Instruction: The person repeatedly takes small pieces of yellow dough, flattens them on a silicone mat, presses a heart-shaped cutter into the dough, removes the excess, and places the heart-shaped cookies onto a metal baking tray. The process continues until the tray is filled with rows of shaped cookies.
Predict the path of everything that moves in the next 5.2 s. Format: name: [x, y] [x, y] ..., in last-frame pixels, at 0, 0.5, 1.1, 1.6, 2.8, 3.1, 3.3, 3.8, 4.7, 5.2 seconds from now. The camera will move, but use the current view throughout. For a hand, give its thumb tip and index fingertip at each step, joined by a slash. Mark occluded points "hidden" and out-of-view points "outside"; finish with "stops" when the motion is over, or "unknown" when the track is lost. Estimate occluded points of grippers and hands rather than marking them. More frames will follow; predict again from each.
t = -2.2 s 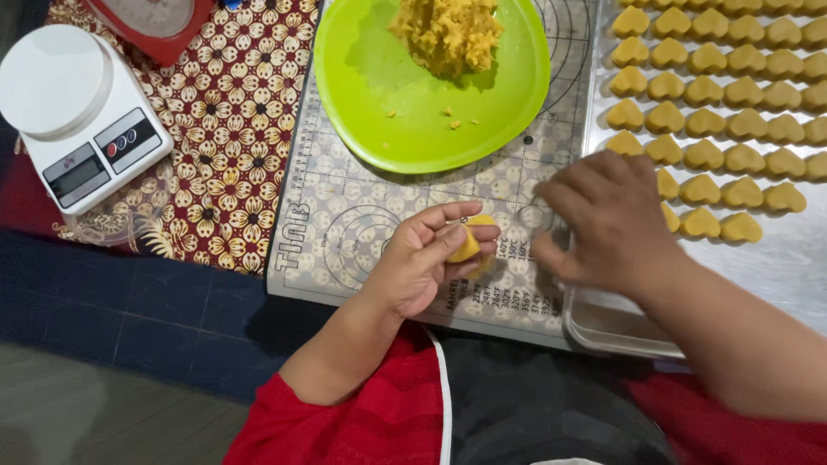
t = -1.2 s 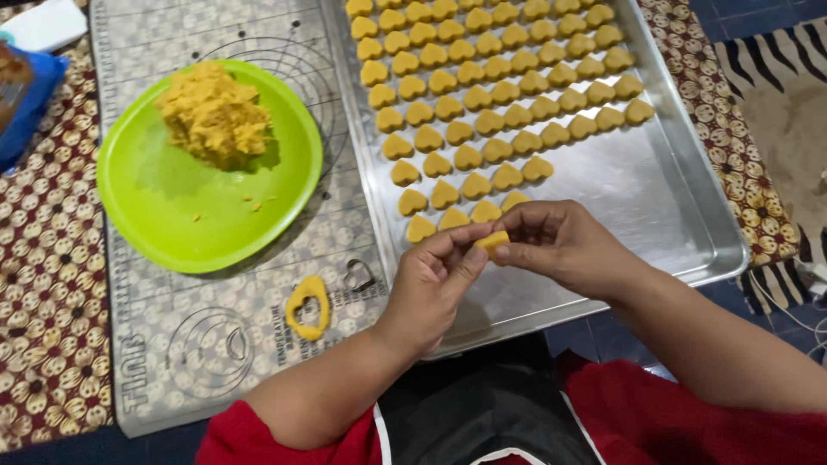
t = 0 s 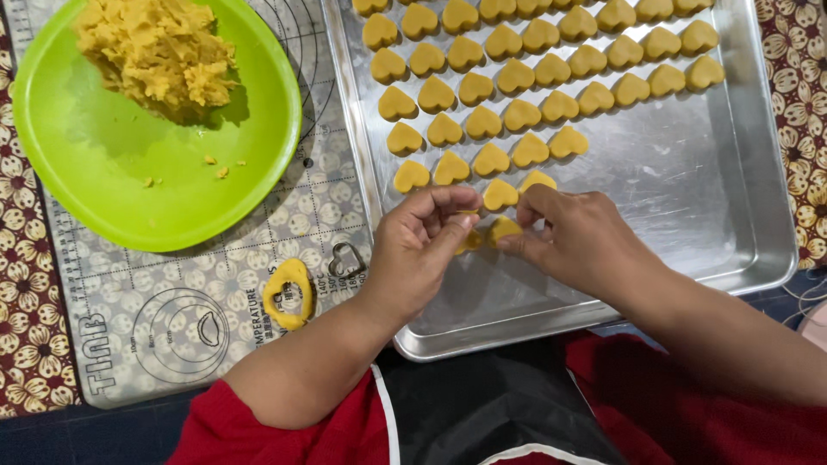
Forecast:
flattened yellow dough piece: [288, 294] [288, 294] [283, 287] [279, 281] hidden hidden [273, 292] [283, 290] [272, 283] [263, 296]
left hand: [470, 216]/[472, 192] [475, 220]/[477, 198] [306, 268]/[307, 245] [200, 260]/[195, 241] [207, 267]/[206, 250] [210, 273]/[212, 255] [199, 278]/[203, 258] [192, 280]/[198, 259] [177, 277]/[191, 256] [180, 281]/[194, 257]
right hand: [501, 246]/[528, 227] [504, 245]/[517, 224] [390, 317]/[351, 311] [276, 344]/[244, 315] [262, 322]/[251, 308] [247, 330]/[203, 313] [312, 320]/[223, 281] [319, 314]/[248, 286] [262, 328]/[232, 303] [274, 335]/[230, 332]

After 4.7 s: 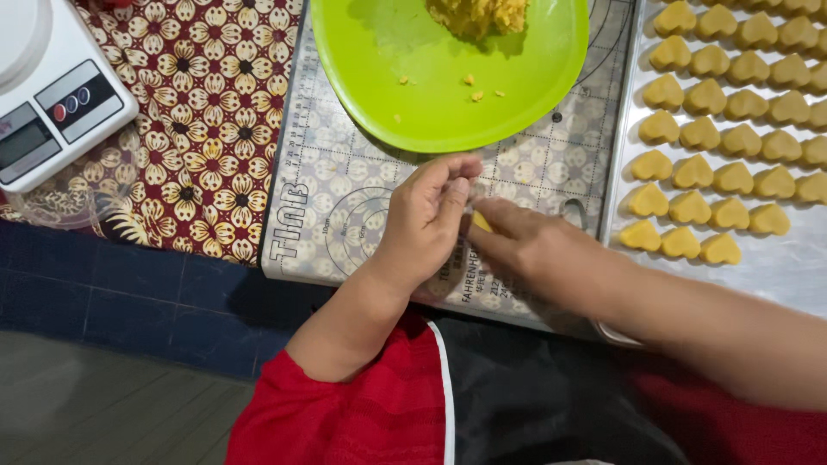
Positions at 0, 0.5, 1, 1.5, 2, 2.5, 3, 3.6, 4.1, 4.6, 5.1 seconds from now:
flattened yellow dough piece: [481, 222] [479, 230] [485, 231] [490, 232] [490, 232] [490, 232] [490, 232] [490, 232] [490, 232] [490, 232] [486, 255]
small crumbly dough lump: hidden hidden hidden hidden outside [514, 18] [478, 86] [453, 117] [462, 156] [474, 206] [477, 245]
left hand: [466, 178]/[482, 164] [466, 183]/[484, 167] [474, 187]/[489, 170] [493, 200]/[496, 159] [482, 160]/[475, 140] [462, 160]/[463, 158] [453, 157]/[460, 162] [432, 168]/[416, 160] [362, 136]/[366, 126] [368, 135]/[370, 126] [470, 213]/[482, 197]
right hand: [479, 260]/[464, 225] [513, 268]/[474, 250] [465, 247]/[465, 234] [516, 131]/[525, 108] [474, 35]/outside [497, 53]/[511, 26] [493, 87]/[506, 71] [443, 126]/[450, 112] [380, 115]/[360, 104] [481, 217]/[445, 190] [503, 258]/[475, 241]

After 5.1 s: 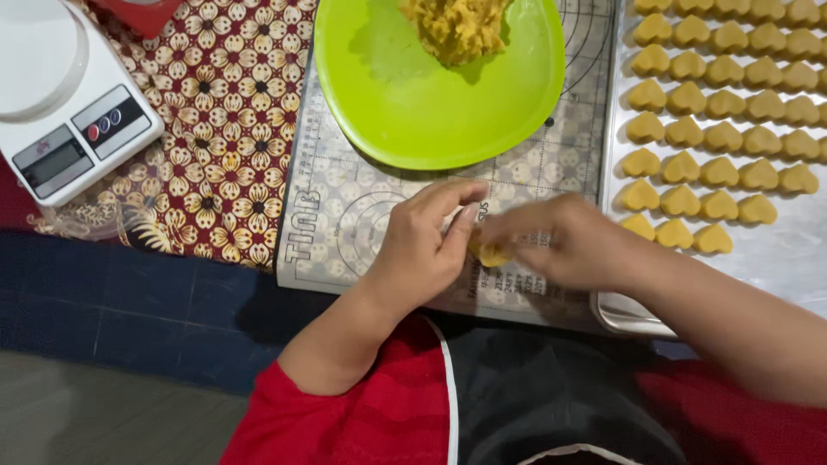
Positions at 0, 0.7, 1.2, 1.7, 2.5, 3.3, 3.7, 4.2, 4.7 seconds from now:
flattened yellow dough piece: [492, 253] [505, 199] [473, 238] [498, 235] [464, 228] [474, 230] stops
left hand: [475, 207]/[486, 191] [444, 191]/[465, 184] [443, 192]/[461, 184] [445, 192]/[456, 181] [440, 191]/[455, 179] [444, 199]/[455, 187] stops
right hand: [508, 250]/[481, 236] [505, 222]/[496, 182] [501, 247]/[487, 238] [485, 240]/[480, 227] [476, 247]/[452, 210] [477, 307]/[454, 243] [488, 311]/[475, 233] [473, 307]/[460, 224] [472, 319]/[453, 229]

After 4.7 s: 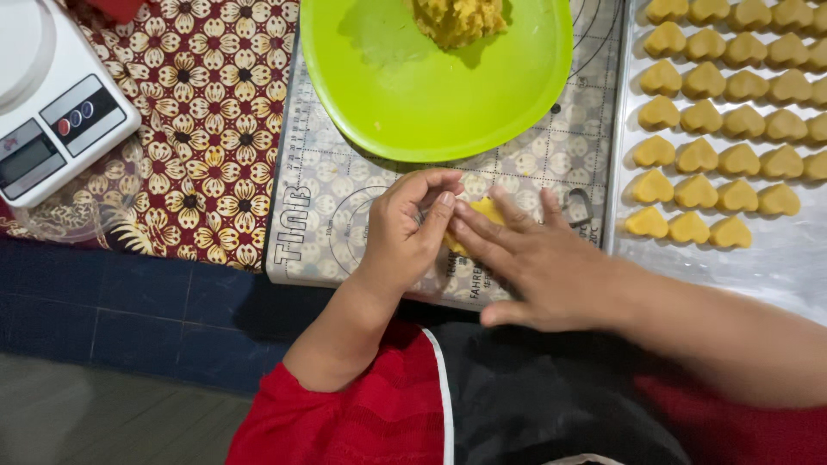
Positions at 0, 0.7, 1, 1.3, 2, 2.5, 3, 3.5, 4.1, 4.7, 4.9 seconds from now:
left hand: [448, 194]/[456, 177] [444, 193]/[452, 176] [443, 191]/[452, 174] [444, 193]/[450, 174] [444, 193]/[450, 174] [441, 193]/[446, 170] [433, 189]/[441, 167] stops
right hand: [475, 321]/[454, 224] [467, 329]/[447, 229] [465, 331]/[442, 236] [496, 315]/[457, 209] [483, 340]/[462, 234] [479, 321]/[459, 212] [491, 341]/[479, 225] [478, 331]/[460, 227] [482, 312]/[466, 208] [485, 341]/[466, 227] [516, 267]/[514, 176]

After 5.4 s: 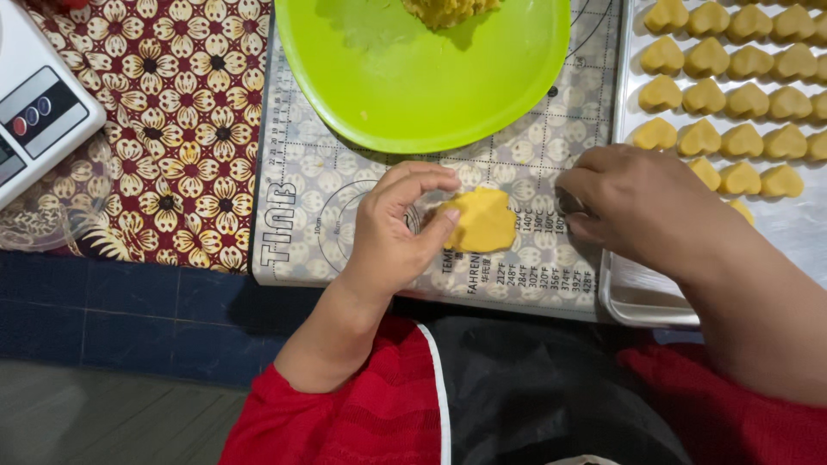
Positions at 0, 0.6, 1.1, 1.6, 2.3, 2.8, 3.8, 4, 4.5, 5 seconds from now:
metal heart cutter: [569, 200] [488, 211] [494, 208] [491, 209] [487, 208] [482, 211] [487, 214] [488, 215] [511, 225] [520, 251]
left hand: [455, 207]/[456, 185] [467, 224]/[474, 217] [473, 222]/[477, 214] [472, 214]/[475, 213] [458, 209]/[462, 195] [458, 205]/[461, 191] [477, 243]/[477, 192] [480, 245]/[479, 194] [509, 236]/[512, 183] [541, 262]/[544, 234]
right hand: [582, 219]/[583, 205] [487, 226]/[474, 197] [509, 215]/[492, 196] [504, 218]/[493, 200] [503, 222]/[487, 188] [494, 290]/[471, 191] [499, 221]/[500, 206] [502, 240]/[502, 232] [527, 233]/[521, 204] [524, 271]/[523, 231]

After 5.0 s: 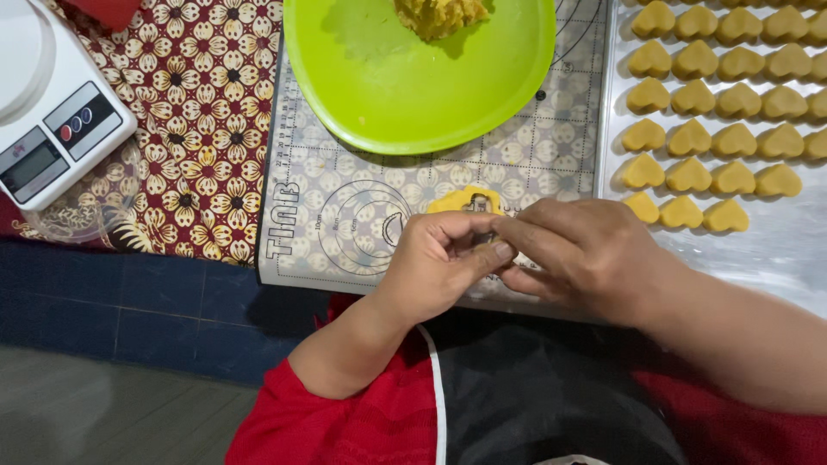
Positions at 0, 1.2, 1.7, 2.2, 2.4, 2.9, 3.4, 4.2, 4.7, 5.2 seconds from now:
metal heart cutter: [498, 243] [484, 236] [535, 190] stops
heart-shaped dough cookie: hidden hidden [490, 232] [631, 230] [717, 236] outside outside outside outside outside
left hand: [514, 252]/[519, 227] [494, 242]/[507, 200] [489, 238]/[492, 185] [631, 241]/[610, 159] [725, 258]/[696, 166] outside/[810, 182] outside outside outside outside
right hand: [498, 261]/[495, 222] [495, 261]/[484, 230] [552, 214]/[542, 179] [628, 275]/[618, 197] [717, 257]/[717, 190] outside/[809, 243] outside outside outside outside

